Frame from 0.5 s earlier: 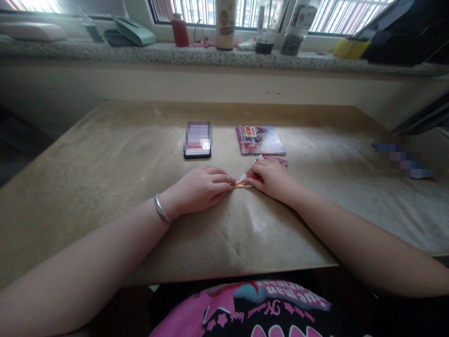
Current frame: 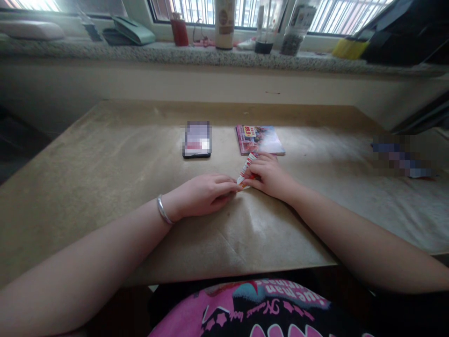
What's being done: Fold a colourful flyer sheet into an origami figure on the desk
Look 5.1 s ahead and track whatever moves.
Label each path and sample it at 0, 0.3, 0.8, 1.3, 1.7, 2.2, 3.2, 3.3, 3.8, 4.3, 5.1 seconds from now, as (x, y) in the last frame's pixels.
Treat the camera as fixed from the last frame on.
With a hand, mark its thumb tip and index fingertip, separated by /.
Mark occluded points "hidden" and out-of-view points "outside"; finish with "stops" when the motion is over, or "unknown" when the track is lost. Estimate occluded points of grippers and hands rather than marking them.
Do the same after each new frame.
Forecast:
colourful flyer sheet: (248, 172) (250, 172) (255, 170) (257, 169) (255, 170) (249, 167) stops
left hand: (229, 198)/(241, 193) (230, 199)/(245, 192) (233, 202)/(248, 189) (240, 205)/(248, 188) (233, 202)/(248, 187) (229, 202)/(241, 186) (231, 201)/(242, 186) (230, 200)/(242, 187) (230, 201)/(243, 187) (229, 201)/(242, 186) (235, 200)/(247, 185)
right hand: (241, 183)/(247, 181) (247, 176)/(250, 173) (266, 168)/(265, 163) (270, 167)/(272, 166) (262, 172)/(263, 172) (254, 182)/(243, 184) (253, 187)/(242, 187) (255, 186)/(245, 188) (269, 182)/(262, 185) (277, 180)/(269, 183) (266, 180)/(256, 182)

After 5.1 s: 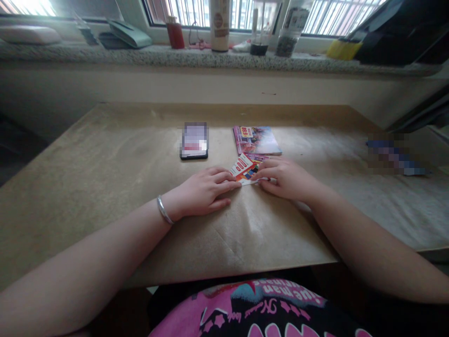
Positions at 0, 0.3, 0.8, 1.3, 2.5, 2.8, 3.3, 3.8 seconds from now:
left hand: (231, 201)/(243, 186) (233, 202)/(241, 189) (221, 198)/(228, 193) (216, 197)/(220, 198) (224, 188)/(226, 187) (221, 187)/(225, 186) (230, 185)/(227, 183) (232, 185)/(227, 187)
right hand: (262, 181)/(253, 183) (252, 186)/(244, 187) (251, 186)/(244, 187) (251, 186)/(244, 187) (243, 186)/(237, 182) (243, 184)/(240, 180) (242, 179)/(242, 182) (238, 184)/(238, 187)

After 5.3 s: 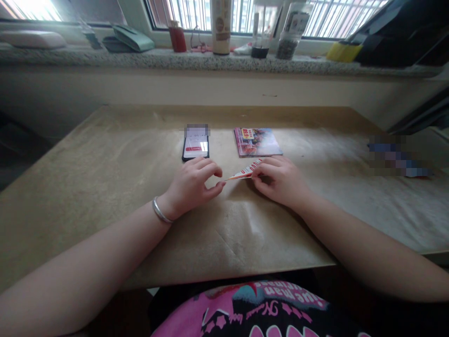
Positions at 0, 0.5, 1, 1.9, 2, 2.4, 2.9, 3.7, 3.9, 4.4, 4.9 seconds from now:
colourful flyer sheet: (244, 173) (239, 177) (237, 182) (242, 171) (242, 171) (241, 171) (240, 171) (241, 175) stops
left hand: (224, 181)/(220, 178) (231, 184)/(225, 186) (233, 185)/(228, 188) (222, 182)/(219, 186) (221, 182)/(218, 186) (218, 182)/(213, 187) (216, 186)/(211, 190) (222, 187)/(228, 185) (220, 184)/(231, 178) stops
right hand: (256, 177)/(255, 180) (248, 183)/(248, 185) (245, 185)/(243, 186) (258, 179)/(255, 181) (259, 178)/(256, 181) (264, 175)/(261, 177) (267, 173)/(266, 175) (258, 177)/(252, 175) (255, 180)/(249, 169) (254, 183)/(249, 168) (257, 182)/(252, 180)

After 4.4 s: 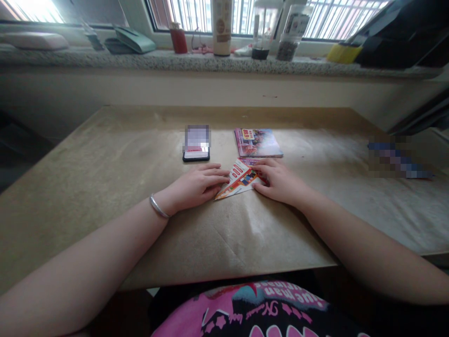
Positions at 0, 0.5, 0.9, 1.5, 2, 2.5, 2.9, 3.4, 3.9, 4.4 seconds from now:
colourful flyer sheet: (241, 177) (240, 177) (239, 178) (236, 181) (235, 182) (233, 185) (232, 180) stops
left hand: (221, 188)/(232, 181) (221, 188)/(233, 182) (222, 190)/(228, 191) (227, 197)/(231, 165) (225, 194)/(226, 154) (222, 187)/(228, 168) (220, 178)/(215, 177) (221, 178)/(213, 178) (217, 184)/(227, 183) (232, 199)/(237, 190)
right hand: (254, 184)/(249, 169) (257, 182)/(252, 181) (259, 181)/(254, 187) (255, 180)/(250, 187) (256, 186)/(249, 188) (251, 195)/(244, 194) (252, 188)/(246, 186) (251, 188)/(244, 188) (253, 188)/(245, 188) (240, 201)/(232, 183)

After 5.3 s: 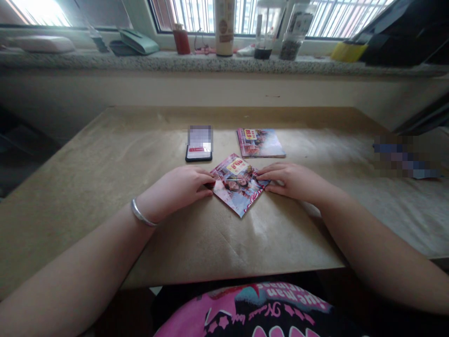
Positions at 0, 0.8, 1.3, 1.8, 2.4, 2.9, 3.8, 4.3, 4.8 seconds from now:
colourful flyer sheet: (238, 183) (235, 182) (234, 175) (234, 170) (232, 172) (233, 169) (234, 177) stops
left hand: (213, 191)/(219, 185) (204, 180)/(205, 184) (201, 181)/(200, 184) (211, 178)/(200, 184) (210, 178)/(200, 183) (208, 174)/(206, 171) (221, 198)/(231, 187) (226, 208)/(238, 195) (225, 200)/(227, 201)
right hand: (265, 187)/(255, 181) (265, 185)/(253, 180) (266, 180)/(265, 183) (256, 175)/(266, 184) (257, 179)/(267, 184) (261, 180)/(265, 181) (255, 194)/(250, 190) stops

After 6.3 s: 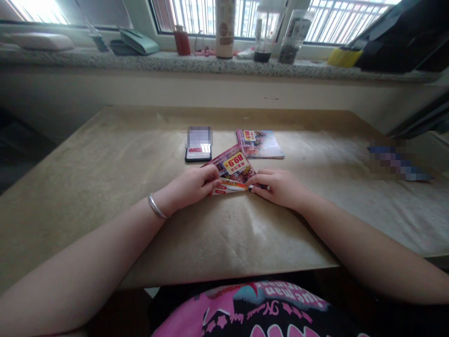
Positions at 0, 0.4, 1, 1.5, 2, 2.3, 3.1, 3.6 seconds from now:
left hand: (219, 183)/(215, 185) (217, 184)/(212, 188) (219, 182)/(213, 184) (218, 182)/(214, 182) (220, 194)/(222, 188) (220, 192)/(221, 187) (222, 191)/(228, 184) (222, 191)/(234, 186)

